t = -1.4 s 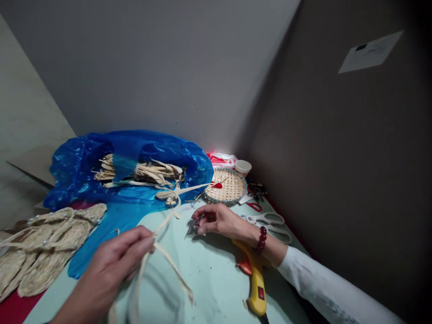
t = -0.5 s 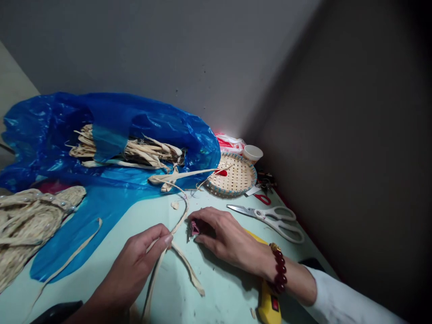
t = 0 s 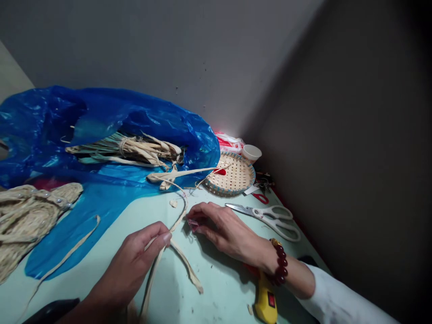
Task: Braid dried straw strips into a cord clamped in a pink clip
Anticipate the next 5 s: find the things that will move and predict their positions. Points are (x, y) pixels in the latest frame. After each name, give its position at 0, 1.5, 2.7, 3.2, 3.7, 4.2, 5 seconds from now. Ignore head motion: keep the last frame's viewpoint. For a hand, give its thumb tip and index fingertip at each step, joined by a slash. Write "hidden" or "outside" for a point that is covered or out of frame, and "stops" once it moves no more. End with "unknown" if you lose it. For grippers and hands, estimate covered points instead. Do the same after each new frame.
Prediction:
braided straw cord with loose ends: (177, 223) (176, 226) (180, 240) (188, 260) (194, 270) (193, 267) (195, 271)
left hand: (173, 231)/(168, 250) (172, 232)/(168, 251) (174, 248)/(169, 268) (186, 269)/(180, 284) (193, 281)/(186, 306) (191, 304)/(195, 318) (206, 293)/(200, 281)
right hand: (199, 229)/(189, 222) (193, 226)/(188, 230) (193, 233)/(192, 232) (200, 270)/(192, 271) (200, 277)/(196, 302) (200, 288)/(216, 310) (202, 290)/(192, 321)

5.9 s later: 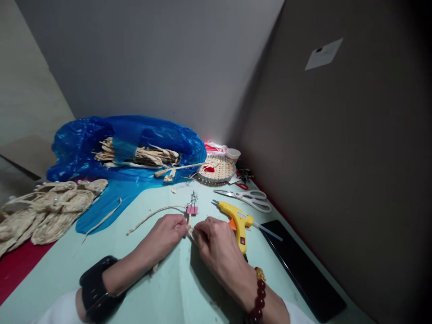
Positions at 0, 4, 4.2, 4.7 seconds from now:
left hand: (191, 226)/(182, 234) (187, 235)/(188, 237) (190, 231)/(186, 237) (190, 232)/(184, 241)
right hand: (201, 233)/(200, 247) (192, 231)/(191, 243) (195, 232)/(193, 248) (193, 258)/(187, 258)

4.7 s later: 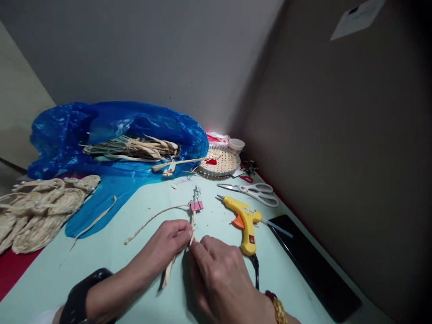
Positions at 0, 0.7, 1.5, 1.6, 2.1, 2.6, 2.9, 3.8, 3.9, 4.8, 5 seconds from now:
left hand: (194, 233)/(189, 244) (199, 236)/(195, 249) (198, 270)/(203, 272) (205, 264)/(198, 286) (207, 230)/(198, 241) (199, 237)/(191, 251) (196, 236)/(193, 251) (196, 237)/(196, 250) (194, 237)/(194, 251) (201, 267)/(202, 277) (197, 242)/(185, 266)
right hand: (200, 263)/(193, 263) (197, 234)/(195, 247) (199, 237)/(197, 256) (199, 237)/(195, 254) (202, 235)/(191, 252) (205, 246)/(206, 254) (199, 262)/(191, 263) (199, 240)/(197, 248) (199, 240)/(198, 252) (192, 240)/(205, 258) (192, 239)/(195, 260)

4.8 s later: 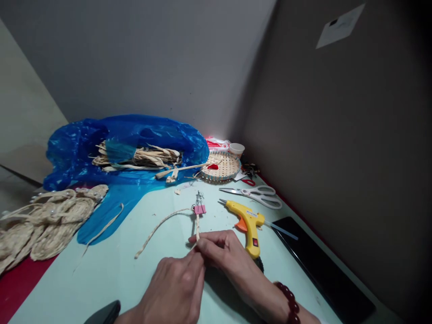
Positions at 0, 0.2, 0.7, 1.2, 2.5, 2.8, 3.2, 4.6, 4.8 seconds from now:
left hand: (206, 270)/(208, 281) (201, 245)/(191, 269) (208, 240)/(201, 245) (198, 248)/(189, 253) (197, 248)/(189, 268) (199, 265)/(197, 283) (199, 254)/(195, 277) (198, 248)/(190, 262) (201, 250)/(192, 261)
right hand: (196, 243)/(209, 261) (196, 242)/(199, 263) (201, 247)/(195, 264) (206, 249)/(209, 262) (202, 247)/(210, 265) (203, 252)/(215, 267) (200, 247)/(202, 269) (195, 279)/(189, 288) (196, 280)/(192, 286)

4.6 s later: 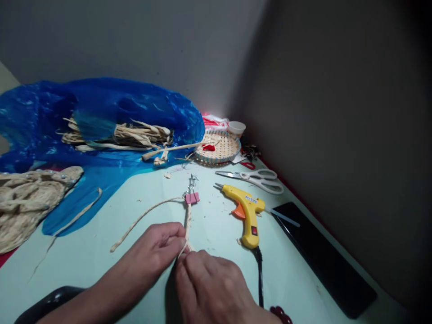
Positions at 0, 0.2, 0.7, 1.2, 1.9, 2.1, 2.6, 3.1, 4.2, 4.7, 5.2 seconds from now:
braided straw cord with loose ends: (188, 217) (186, 216) (177, 216) (171, 210) (174, 203) (174, 205) (172, 200) (175, 193) (182, 193) (181, 196) (179, 200)
left hand: (188, 239)/(177, 255) (191, 242)/(179, 254) (178, 234)/(165, 253) (168, 222)/(154, 237) (167, 216)/(152, 227) (166, 216)/(154, 223) (159, 204)/(148, 214) (170, 201)/(160, 209) (183, 203)/(173, 211) unknown
right hand: (183, 273)/(177, 282) (183, 276)/(180, 280) (186, 188)/(188, 200) (191, 186)/(193, 192) (187, 184)/(196, 183) (187, 185)/(198, 186) (187, 184)/(197, 186) (187, 185)/(195, 186) (189, 183)/(196, 185) (181, 225)/(176, 203) unknown

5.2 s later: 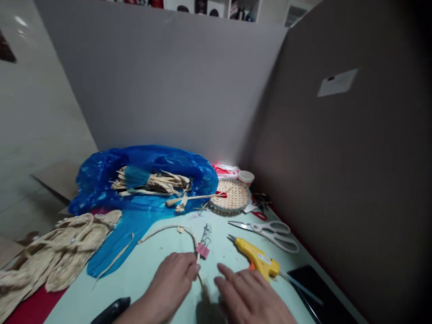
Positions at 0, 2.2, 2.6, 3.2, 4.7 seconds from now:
wide dried straw strip: (191, 198) (222, 242) (221, 252) (213, 255) (219, 228)

